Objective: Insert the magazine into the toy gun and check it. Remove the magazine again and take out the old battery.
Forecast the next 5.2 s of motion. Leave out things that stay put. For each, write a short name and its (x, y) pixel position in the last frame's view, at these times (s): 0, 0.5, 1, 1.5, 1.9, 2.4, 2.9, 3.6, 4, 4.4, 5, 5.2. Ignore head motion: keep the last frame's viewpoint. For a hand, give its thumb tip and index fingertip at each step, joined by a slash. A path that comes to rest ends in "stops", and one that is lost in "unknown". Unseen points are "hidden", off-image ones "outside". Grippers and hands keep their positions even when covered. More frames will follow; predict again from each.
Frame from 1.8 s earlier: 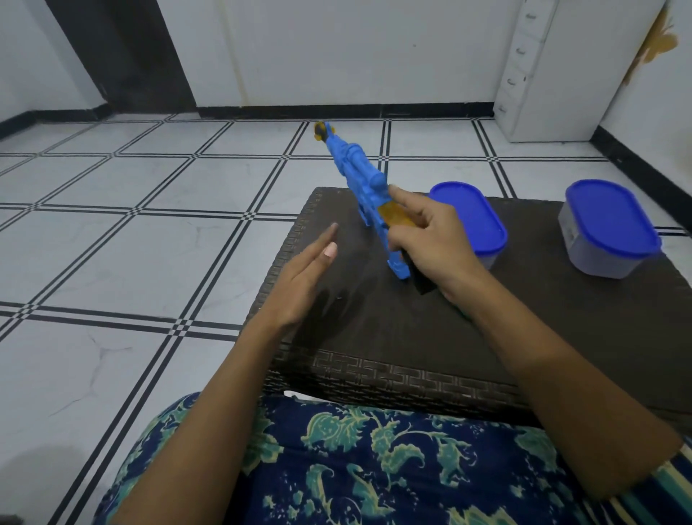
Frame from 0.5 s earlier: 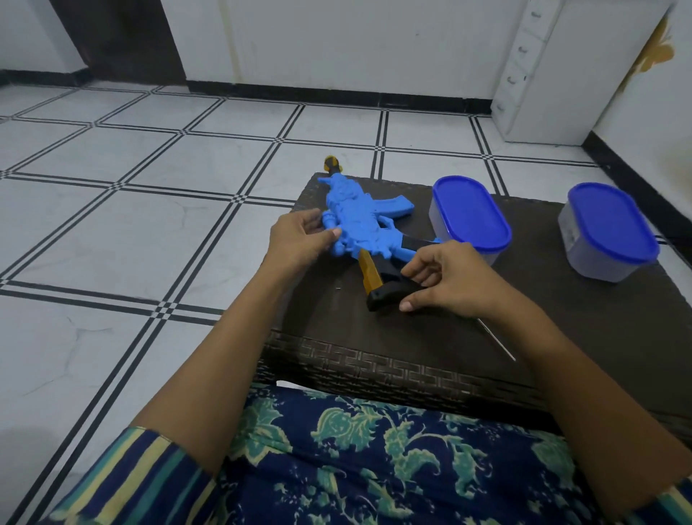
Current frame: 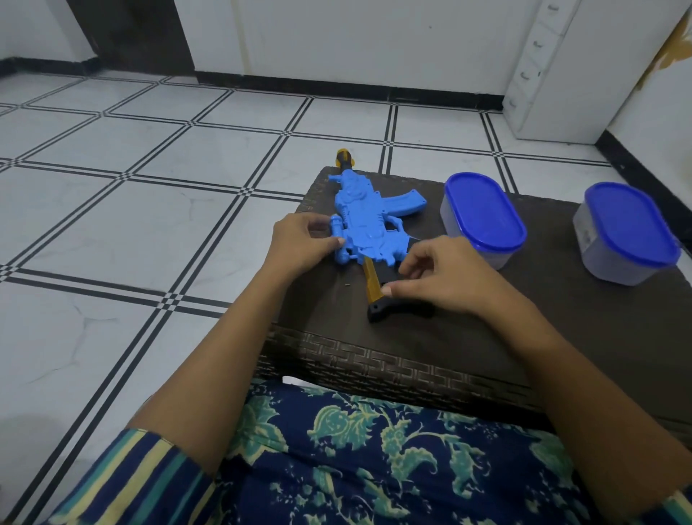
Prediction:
blue toy gun: (368, 225) (365, 221) (361, 217) (359, 227) (359, 226) (369, 219) (373, 231) (378, 228) (374, 230) (377, 230) (384, 219) (384, 223)
black battery cover: (426, 250) (426, 250) (426, 250) (426, 250) (426, 250) (422, 260) (412, 277) (406, 280) (403, 281) (403, 282) (403, 255) (453, 246)
left hand: (344, 240)/(329, 219) (343, 246)/(333, 236) (349, 241)/(331, 232) (334, 236)/(326, 231) (339, 244)/(329, 244) (406, 270)/(394, 239) (422, 305)/(395, 260) (420, 301)/(391, 288) (422, 300)/(389, 289) (418, 300)/(378, 286) (415, 288)/(406, 266) (418, 301)/(404, 262)
right hand: (382, 290)/(400, 277) (346, 275)/(348, 278) (343, 270)/(349, 269) (489, 275)/(504, 291) (497, 288)/(501, 295) (432, 270)/(426, 250) (426, 296)/(410, 259) (424, 286)/(408, 277) (422, 288)/(409, 280) (418, 292)/(400, 270) (421, 250)/(411, 251) (469, 229)/(480, 256)

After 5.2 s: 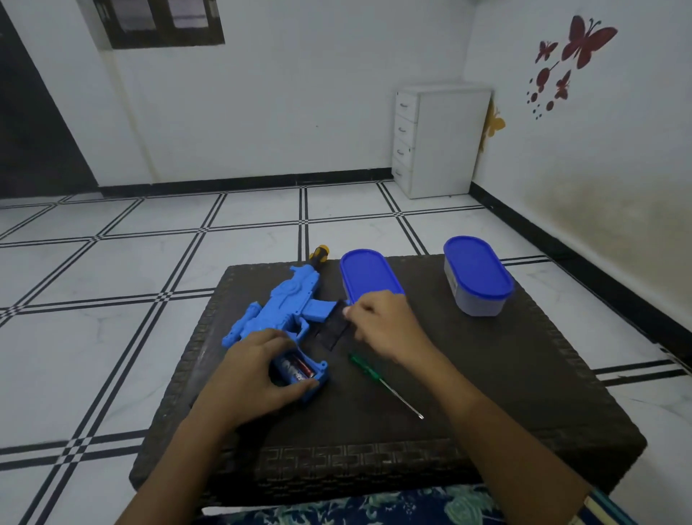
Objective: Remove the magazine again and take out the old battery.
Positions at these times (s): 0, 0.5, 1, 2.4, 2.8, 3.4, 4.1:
blue toy gun: (277, 316) (275, 317) (274, 320) (252, 329) (251, 327) (252, 341) (252, 330)
black battery cover: (334, 326) (356, 358) (338, 332) (338, 332) (338, 332) (338, 332) hidden
green-handled screwdriver: (381, 380) (381, 380) (389, 397) (334, 325) (337, 328) (363, 300) (322, 339)
left hand: (317, 385)/(303, 347) (316, 397)/(313, 347) (313, 403)/(314, 343) (320, 389)/(318, 337) (317, 360)/(317, 337) (355, 379)/(352, 369) (318, 393)/(315, 342)
right hand: (347, 306)/(363, 327) (372, 327)/(372, 347) (364, 382)/(379, 373) (335, 317)/(332, 325) (341, 313)/(337, 318) (368, 289)/(366, 296) (321, 322)/(328, 330)

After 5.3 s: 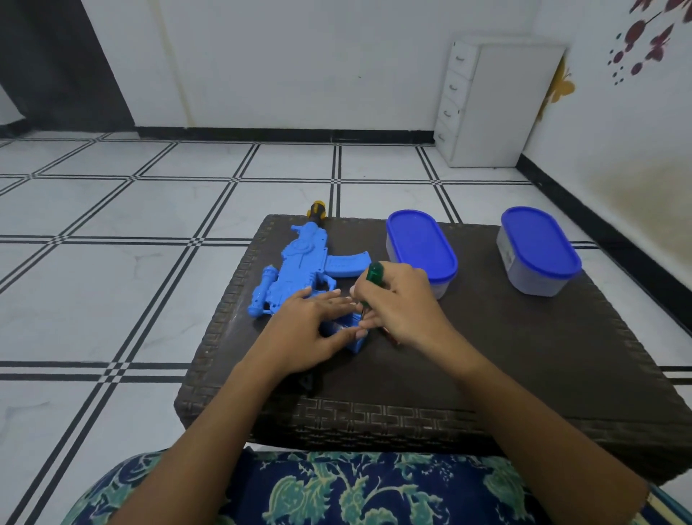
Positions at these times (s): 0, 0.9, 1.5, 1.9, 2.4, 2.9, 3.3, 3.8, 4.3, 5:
green-handled screwdriver: (371, 287) (395, 281) (382, 286) (368, 293) (363, 286) (386, 273) (401, 268) (408, 269) (406, 269) (458, 266)
white battery: (346, 327) (346, 327) (346, 327) (346, 327) (346, 327) (344, 323) hidden hidden hidden (414, 324)
left hand: (362, 328)/(365, 303) (356, 325)/(357, 295) (356, 345)/(361, 295) (358, 342)/(370, 299) (358, 342)/(365, 312) (364, 329)/(362, 297) (364, 325)/(356, 297) (351, 313)/(356, 295) (358, 304)/(330, 307) (413, 320)/(411, 317)
right hand: (359, 285)/(366, 297) (386, 270)/(383, 279) (372, 275)/(375, 286) (347, 297)/(371, 313) (352, 292)/(353, 316) (366, 284)/(366, 304) (383, 266)/(382, 287) (389, 268)/(386, 287) (387, 263)/(383, 282) (433, 261)/(427, 278)

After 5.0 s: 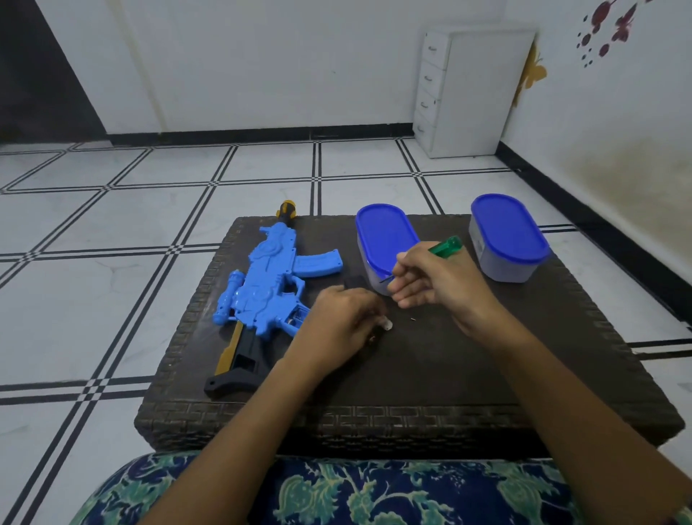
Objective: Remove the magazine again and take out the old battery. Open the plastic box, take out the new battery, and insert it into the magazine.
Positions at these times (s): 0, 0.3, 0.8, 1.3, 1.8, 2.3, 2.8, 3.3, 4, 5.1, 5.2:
blue toy gun: (265, 292) (265, 292) (269, 279) (267, 290) (265, 289) (262, 231) (256, 247) (257, 244) (244, 269) (251, 286) (250, 281)
green-handled screwdriver: (423, 261) (396, 286) (452, 251) (445, 292) (442, 308) stops
white battery: hidden hidden hidden hidden hidden (268, 306) (278, 317) (280, 316) (277, 318) (389, 305) (393, 312)
left hand: (383, 318)/(382, 316) (367, 308)/(373, 302) (294, 312)/(273, 286) (279, 339)/(221, 292) (265, 328)/(233, 284) (224, 301)/(205, 253) (233, 314)/(207, 264) (228, 314)/(213, 270) (236, 317)/(209, 282) (256, 327)/(242, 309) (272, 317)/(264, 299)
right hand: (398, 257)/(393, 275) (384, 307)/(373, 296) (447, 266)/(429, 257) (437, 311)/(442, 295) (320, 328)/(331, 307) (267, 316)/(280, 298) (273, 313)/(295, 304) (290, 327)/(275, 299) (281, 327)/(274, 310) (401, 313)/(395, 310) (406, 297)/(404, 296)

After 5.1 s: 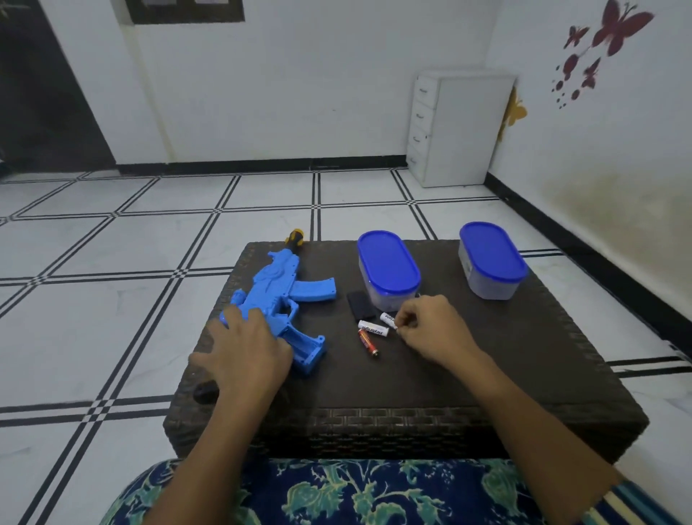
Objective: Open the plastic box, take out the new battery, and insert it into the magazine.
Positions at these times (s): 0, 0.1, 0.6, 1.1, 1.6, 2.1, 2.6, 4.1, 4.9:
red battery: (369, 342) (369, 342) (369, 342) (369, 342) (369, 342) (369, 342) (369, 342) (382, 366) (446, 258)
white battery: (373, 328) (373, 328) (373, 328) (373, 328) (373, 328) (373, 328) (373, 328) (372, 324) (483, 257)
clear plastic box: (490, 278) (490, 278) (490, 278) (506, 284) (495, 297) (471, 293) (467, 277) stops
blue oval lid: (493, 251) (493, 251) (493, 251) (504, 247) (500, 259) (481, 256) (427, 222) (394, 253) (394, 253)
left hand: (273, 338)/(260, 322) (288, 328)/(280, 313) (474, 273)/(480, 256) (504, 280)/(491, 279) (495, 305)/(489, 289) (492, 302)/(483, 283) (395, 210)/(397, 203) (388, 361)/(393, 351) (450, 250)/(454, 250)
right hand: (401, 326)/(395, 324) (404, 311)/(403, 310) (488, 305)/(536, 268) (495, 308)/(514, 274) (492, 303)/(502, 277) (469, 304)/(478, 274) (456, 309)/(491, 258) (378, 322)/(372, 312) (483, 263)/(485, 264)

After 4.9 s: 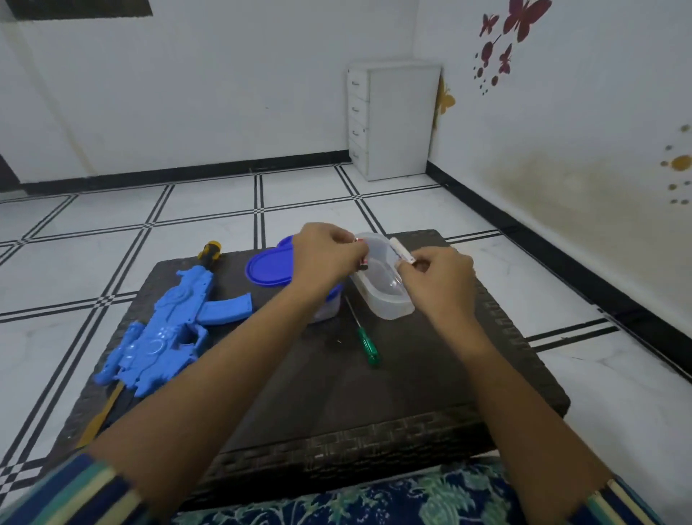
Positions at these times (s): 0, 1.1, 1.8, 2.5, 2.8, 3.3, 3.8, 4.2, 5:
clear plastic box: (382, 281) (388, 277) (393, 293) (401, 299) (403, 291) (406, 286) (404, 274) (402, 259) (402, 259)
blue oval lid: (283, 265) (331, 274) (392, 251) (393, 264) (393, 255) (389, 257) (394, 261) (385, 257) (386, 262)
left hand: (362, 249)/(364, 250) (346, 285)/(342, 281) (359, 240)/(348, 253) (357, 260)/(358, 267) (354, 265)/(354, 264) (379, 244)/(372, 221) (381, 248)/(373, 225) (373, 251)/(371, 229) (290, 290)/(314, 271)
right hand: (399, 258)/(403, 259) (409, 256)/(411, 248) (422, 253)/(421, 256) (415, 277)/(421, 284) (395, 269)/(417, 281) (366, 285)/(397, 262) (365, 298)/(397, 257) (351, 286)/(396, 244) (307, 315)/(337, 258)

